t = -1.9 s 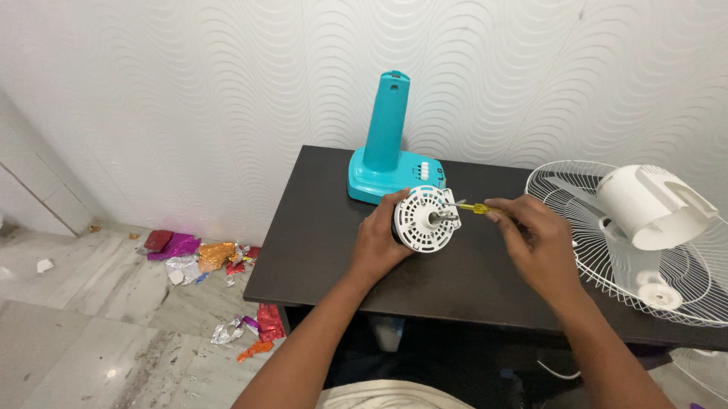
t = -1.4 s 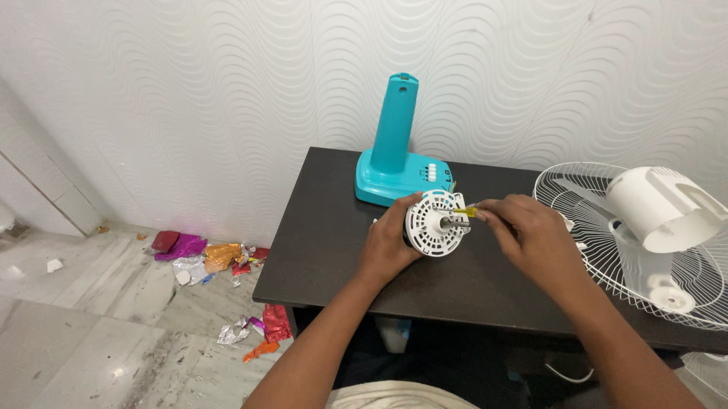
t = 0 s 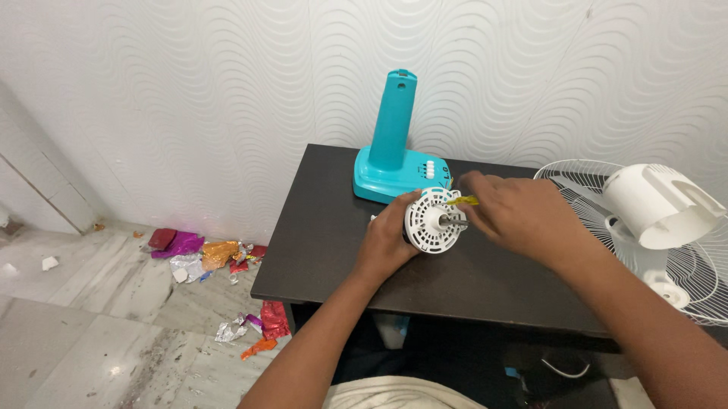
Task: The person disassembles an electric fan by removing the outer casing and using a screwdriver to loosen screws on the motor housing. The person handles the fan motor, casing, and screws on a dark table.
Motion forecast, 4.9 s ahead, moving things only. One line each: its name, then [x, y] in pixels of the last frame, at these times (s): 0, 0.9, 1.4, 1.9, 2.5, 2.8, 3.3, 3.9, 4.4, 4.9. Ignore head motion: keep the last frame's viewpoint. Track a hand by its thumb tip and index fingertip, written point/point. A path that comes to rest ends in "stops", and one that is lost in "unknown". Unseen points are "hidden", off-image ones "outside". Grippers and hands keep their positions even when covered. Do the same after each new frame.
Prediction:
fan motor with white round cover: [433, 220] [430, 220] [430, 217] [428, 215] [428, 216] [426, 213] [426, 213] [423, 207] [426, 209] [427, 215]
yellow-handled screwdriver: [468, 200] [470, 195] [470, 192] [469, 193] [465, 188] [462, 191] [453, 186] [510, 240] [508, 247] [508, 247]
left hand: [434, 241]/[419, 191] [431, 244]/[416, 191] [433, 241]/[415, 188] [430, 239]/[411, 186] [430, 237]/[410, 186] [428, 237]/[409, 185] [429, 238]/[409, 184] [430, 233]/[407, 179] [429, 235]/[412, 179] [429, 241]/[418, 180]
right hand: [469, 210]/[479, 191] [466, 208]/[476, 189] [462, 207]/[465, 179] [460, 209]/[467, 185] [468, 198]/[467, 175] [456, 202]/[489, 196] [446, 200]/[473, 192] [499, 256]/[517, 262] [517, 232]/[515, 225] [511, 237]/[510, 228]

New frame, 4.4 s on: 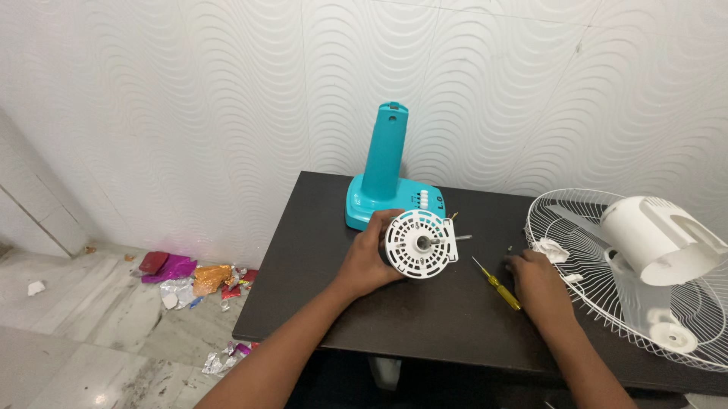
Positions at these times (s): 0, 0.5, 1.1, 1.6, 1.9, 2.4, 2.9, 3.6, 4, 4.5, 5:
fan motor with white round cover: [416, 243] [417, 250] [422, 258] [420, 247] stops
small metal screw: hidden hidden hidden [509, 238] [471, 253] [445, 244] [441, 246] stops
left hand: [419, 270]/[402, 212] [419, 276]/[408, 212] [419, 279]/[416, 219] [419, 277]/[407, 211] [421, 277]/[408, 219] stops
right hand: [514, 266]/[511, 258] [508, 270]/[506, 261] [505, 269]/[507, 259] [511, 243]/[515, 233] [477, 260]/[478, 247] [456, 250]/[451, 240] [443, 255]/[445, 240] [440, 258]/[438, 241] [442, 257]/[445, 245] stops

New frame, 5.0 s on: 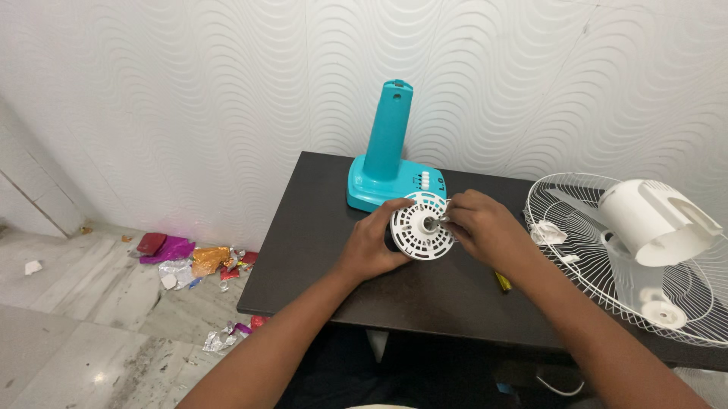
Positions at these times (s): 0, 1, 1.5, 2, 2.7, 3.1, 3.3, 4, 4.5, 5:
yellow-handled screwdriver: [502, 279] [495, 265] [496, 213] [472, 218] [466, 219] [470, 223] [475, 226] stops
right hand: [445, 229]/[448, 220] [490, 275]/[508, 267] [515, 228]/[507, 206] [497, 233]/[483, 213] [495, 232]/[475, 212] [479, 234]/[483, 219] [478, 236]/[479, 215] [476, 235]/[480, 222] stops

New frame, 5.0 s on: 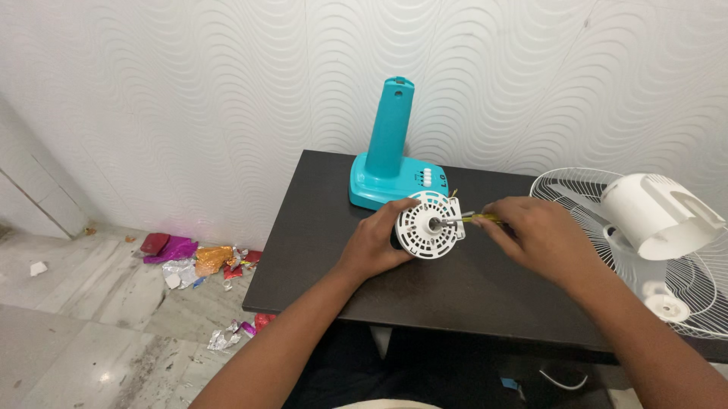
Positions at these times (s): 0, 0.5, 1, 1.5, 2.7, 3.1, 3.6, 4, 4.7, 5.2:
yellow-handled screwdriver: [482, 217] [483, 218] [484, 218] [471, 217] [471, 213] [470, 214] [469, 214] [466, 214] [470, 212] [464, 211]
right hand: [479, 226]/[488, 217] [481, 225]/[489, 219] [482, 229]/[489, 210] [476, 227]/[488, 217] [484, 225]/[474, 208] [483, 227]/[471, 210] [479, 227]/[470, 212] [466, 223]/[478, 215] [479, 222]/[490, 210] [468, 216]/[487, 208]

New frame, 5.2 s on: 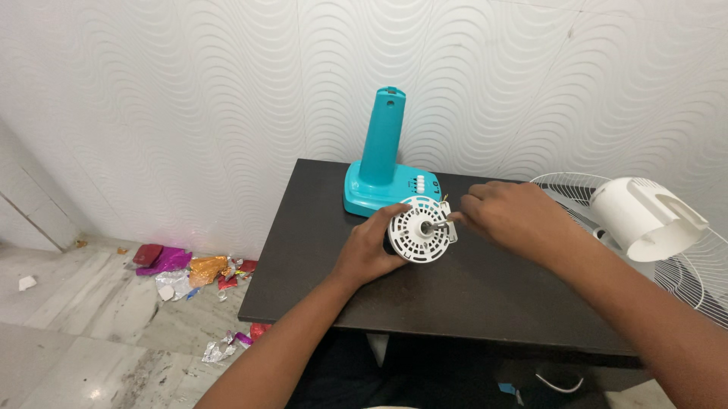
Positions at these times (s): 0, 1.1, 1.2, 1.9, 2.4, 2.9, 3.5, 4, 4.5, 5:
yellow-handled screwdriver: [455, 218] [446, 210] [450, 205] [450, 201] [444, 205] [442, 201] [452, 202] [452, 205] [444, 201] [445, 204]
left hand: [417, 256]/[409, 205] [415, 252]/[399, 199] stops
right hand: [459, 223]/[477, 215] [455, 211]/[475, 200] [454, 214]/[462, 193] [456, 206]/[465, 195] [446, 211]/[469, 201] [446, 201]/[468, 193] [449, 214]/[457, 195] [453, 216]/[453, 198] [448, 214]/[451, 198] [448, 219]/[448, 199]

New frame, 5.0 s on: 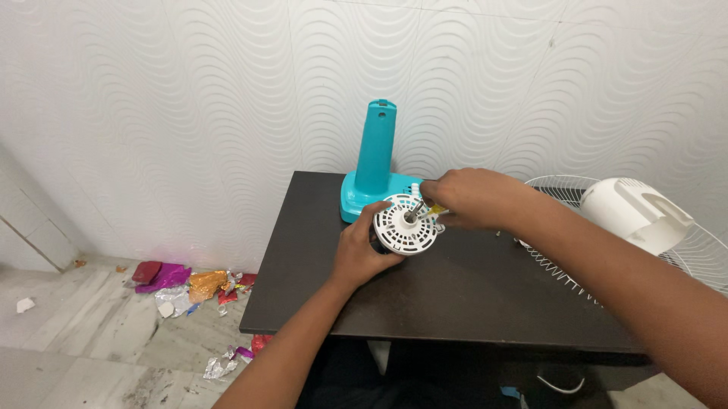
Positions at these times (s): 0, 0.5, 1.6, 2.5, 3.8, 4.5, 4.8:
fan motor with white round cover: [404, 225] [412, 238] [415, 258] [417, 258] [404, 226] [412, 240] [414, 245]
yellow-handled screwdriver: [437, 209] [450, 235] [459, 276] [466, 273] [483, 270] [483, 270] hidden
small metal screw: [497, 233] [497, 233] [497, 233] [497, 233] hidden [471, 210] [442, 223]
left hand: [410, 253]/[390, 202] [412, 262]/[399, 216] [412, 272]/[419, 235] [417, 271]/[421, 235] [406, 257]/[383, 195] [412, 265]/[402, 202] [415, 268]/[408, 208]
right hand: [439, 223]/[439, 204] [476, 243]/[453, 227] [466, 272]/[470, 293] [467, 272]/[463, 272] [507, 235]/[502, 231] [474, 215]/[473, 208] [448, 231]/[443, 220]

